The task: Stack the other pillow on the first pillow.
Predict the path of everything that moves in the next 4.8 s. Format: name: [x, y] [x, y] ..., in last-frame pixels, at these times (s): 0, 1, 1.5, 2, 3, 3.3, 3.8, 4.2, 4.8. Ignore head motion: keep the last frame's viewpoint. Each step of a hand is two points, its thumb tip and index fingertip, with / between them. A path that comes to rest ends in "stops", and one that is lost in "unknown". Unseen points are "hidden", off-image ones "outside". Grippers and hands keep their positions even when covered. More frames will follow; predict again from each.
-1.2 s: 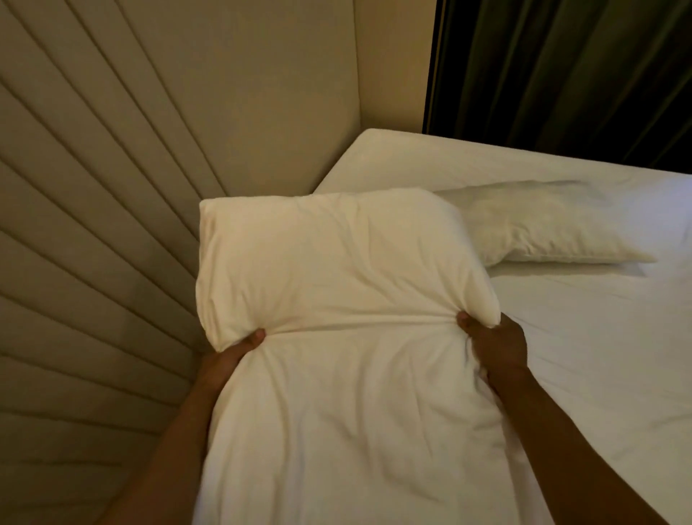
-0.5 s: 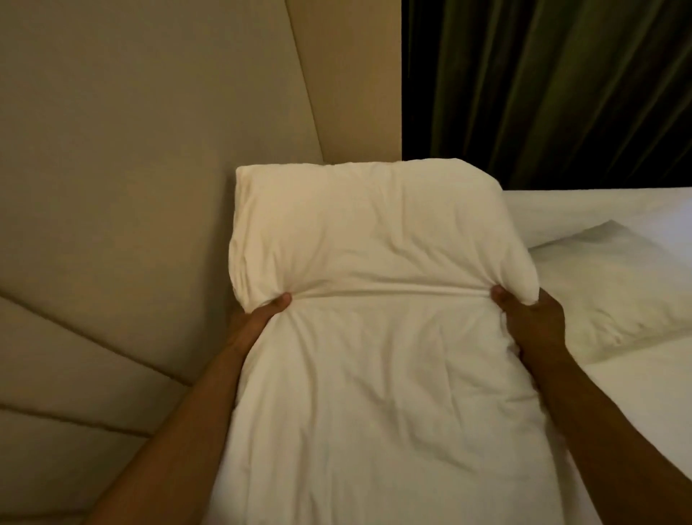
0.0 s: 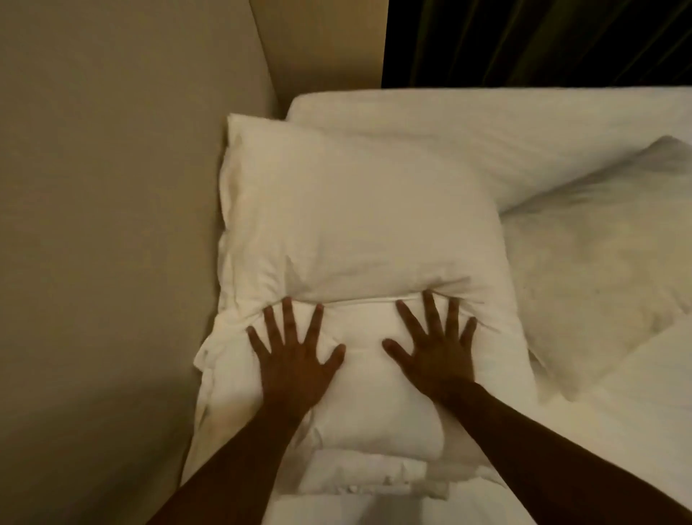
folded white duvet-like pillow: [362, 276] [353, 261] [359, 268] [331, 277] stops
off-white stained pillow: [605, 265] [605, 265] [605, 265] [605, 265] [637, 275] [665, 374] [671, 413] [650, 518] outside
left hand: [343, 348]/[317, 308] [347, 339]/[325, 309] [327, 415]/[305, 374] [358, 445]/[323, 393] [586, 444]/[552, 401] [643, 434]/[592, 396] outside/[672, 446] outside [680, 521]/outside
right hand: [388, 339]/[405, 300] [382, 337]/[396, 305] [424, 408]/[437, 370] [476, 444]/[505, 405] [667, 446]/[657, 463] outside outside outside outside

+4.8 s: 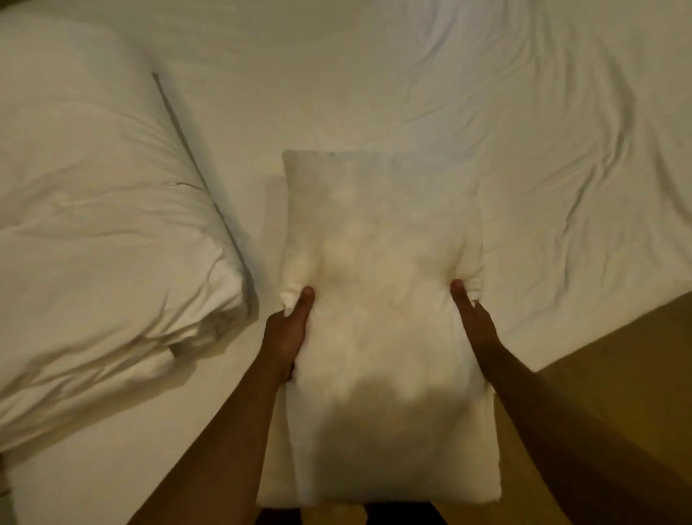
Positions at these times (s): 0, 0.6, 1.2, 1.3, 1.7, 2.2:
off-white stained pillow: [384, 319] [312, 448] outside outside outside outside
left hand: [312, 293]/[313, 318] [141, 384]/[175, 389] unknown
right hand: [457, 284]/[456, 307] [424, 342]/[435, 340] outside outside outside/[84, 313] [54, 359]/[92, 343]

